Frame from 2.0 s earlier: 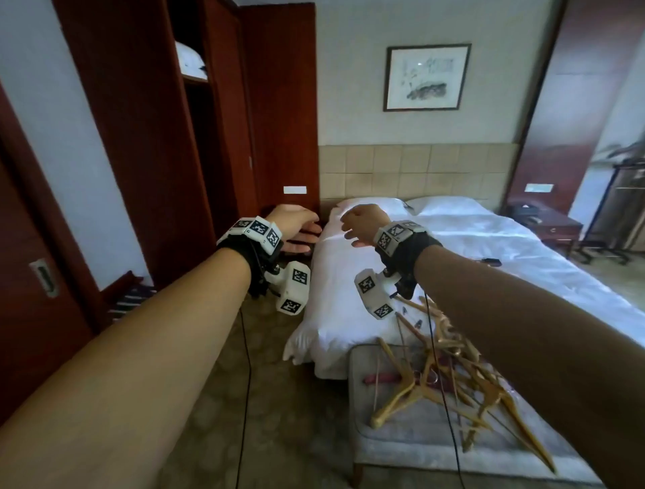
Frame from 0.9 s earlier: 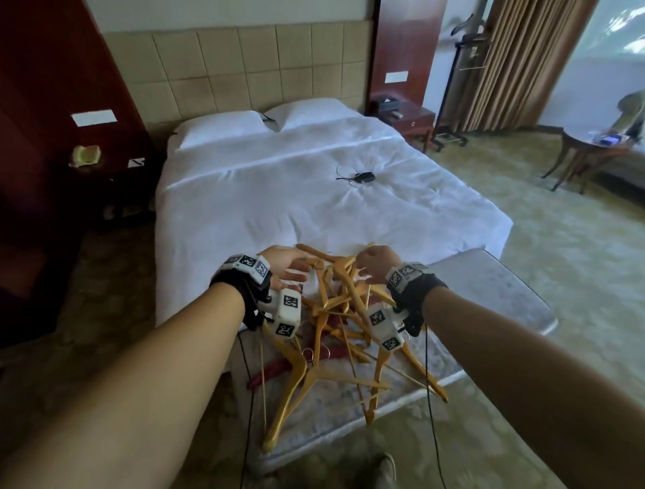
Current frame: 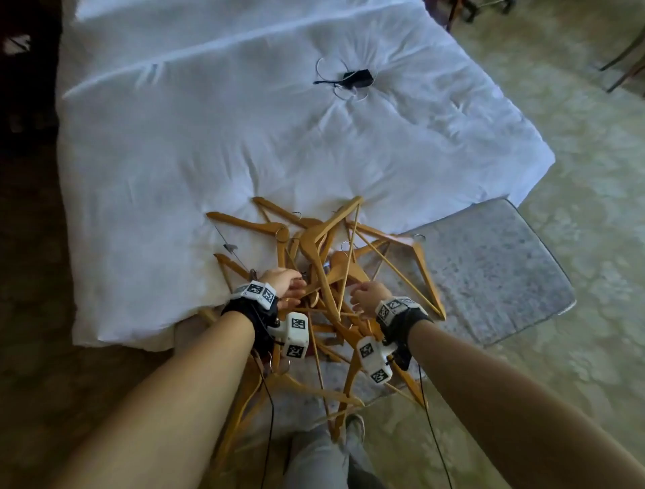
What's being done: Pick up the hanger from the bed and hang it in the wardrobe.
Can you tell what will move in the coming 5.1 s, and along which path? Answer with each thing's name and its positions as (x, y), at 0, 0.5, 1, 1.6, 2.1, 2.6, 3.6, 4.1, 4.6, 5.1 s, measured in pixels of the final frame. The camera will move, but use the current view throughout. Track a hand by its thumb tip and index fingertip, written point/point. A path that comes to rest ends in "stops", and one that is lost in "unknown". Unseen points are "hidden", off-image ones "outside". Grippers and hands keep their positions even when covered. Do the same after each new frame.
thick wooden hanger: (321, 244) (321, 244) (320, 248) (315, 242) (252, 253) outside hidden hidden hidden hidden
left hand: (300, 274)/(303, 278) (309, 260)/(307, 267) (321, 262)/(325, 269) (347, 252)/(345, 257) (319, 251)/(307, 279) unknown
right hand: (353, 294)/(349, 300) (330, 282)/(332, 289) (320, 288)/(325, 290) (354, 286)/(352, 274) (352, 301)/(345, 283) outside unknown

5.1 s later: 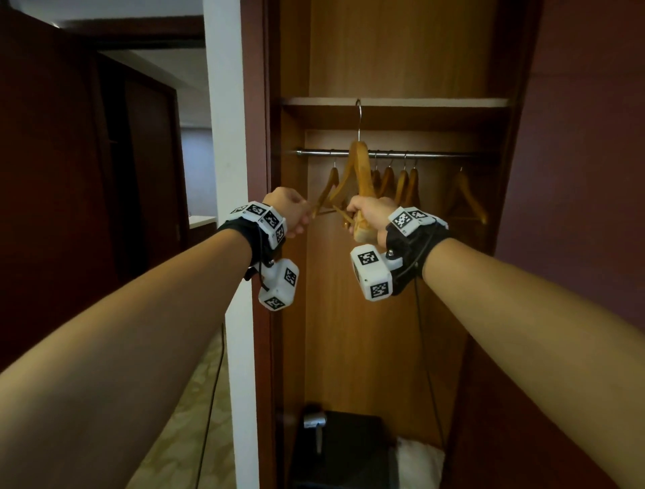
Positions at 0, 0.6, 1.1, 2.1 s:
thick wooden hanger: (359, 176) (352, 180) (353, 176) (338, 189)
left hand: (309, 202)/(308, 205) (315, 195)/(314, 194) (330, 189)/(325, 190) (329, 196)/(330, 197)
right hand: (339, 209)/(353, 214) (334, 204)/(351, 207) (342, 189)/(349, 193) (341, 208)/(346, 208)

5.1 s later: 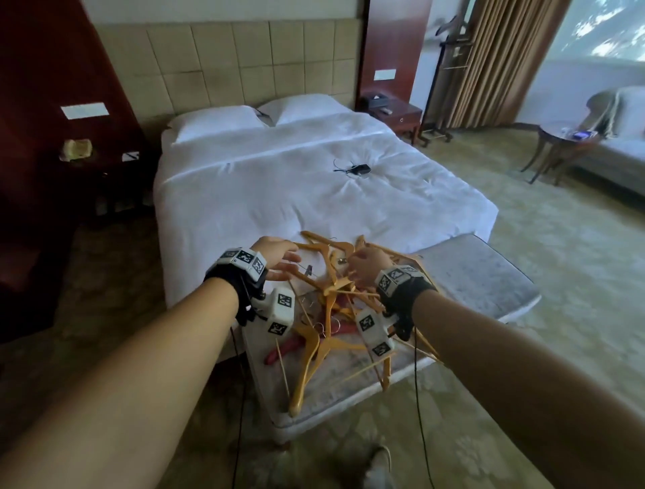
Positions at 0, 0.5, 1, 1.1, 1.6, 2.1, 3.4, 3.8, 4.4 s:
wooden hanger with metal clips: (317, 253) (317, 253) (317, 253) (317, 253) (317, 253) (317, 253) (292, 195) (244, 200) outside
left hand: (297, 246)/(298, 251) (342, 239)/(342, 246) (321, 241)/(325, 243) (319, 245)/(323, 246) (318, 258)/(315, 270) (318, 264)/(319, 265) (308, 193)/(313, 200) (287, 204)/(292, 201) (28, 272)/(43, 269)
right hand: (350, 259)/(349, 261) (385, 246)/(381, 255) (358, 252)/(355, 255) (351, 252)/(349, 256) (336, 265)/(334, 268) (334, 270)/(335, 274) (338, 194)/(339, 195) (315, 193)/(318, 196) (148, 229)/(119, 248)

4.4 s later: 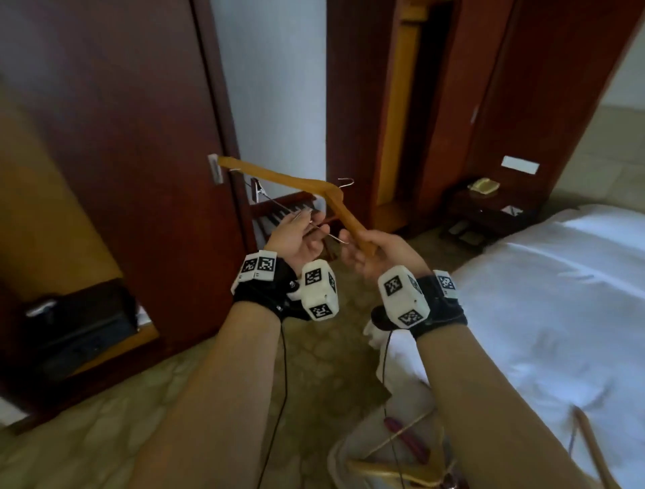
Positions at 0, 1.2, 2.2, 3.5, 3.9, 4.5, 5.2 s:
wooden hanger with metal clips: (314, 196) outside outside outside outside outside outside
left hand: (310, 211)/(312, 213) outside outside outside outside outside outside
right hand: (357, 233)/(343, 231) (5, 119)/(8, 112) outside outside outside outside outside

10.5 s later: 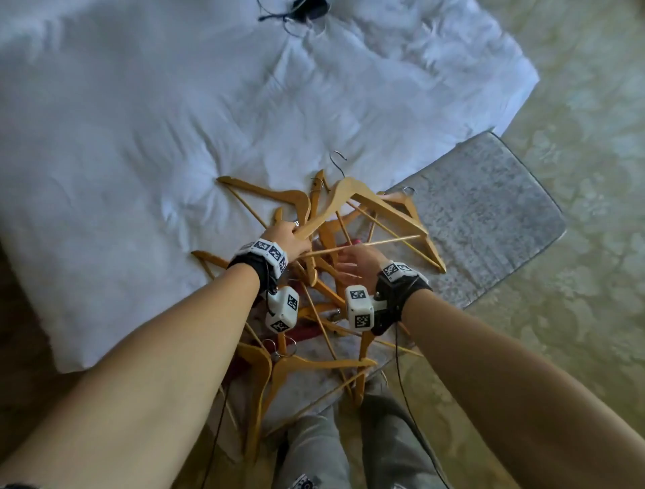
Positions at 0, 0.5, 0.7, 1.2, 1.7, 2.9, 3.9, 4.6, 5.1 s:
pale wooden hanger with crossbar: (352, 200) (304, 83) outside hidden hidden hidden hidden hidden hidden
left hand: (310, 246)/(300, 242) (279, 212)/(262, 208) (211, 223)/(176, 227) unknown
right hand: (343, 256)/(340, 256) (315, 184)/(307, 167) (224, 197)/(230, 158) unknown

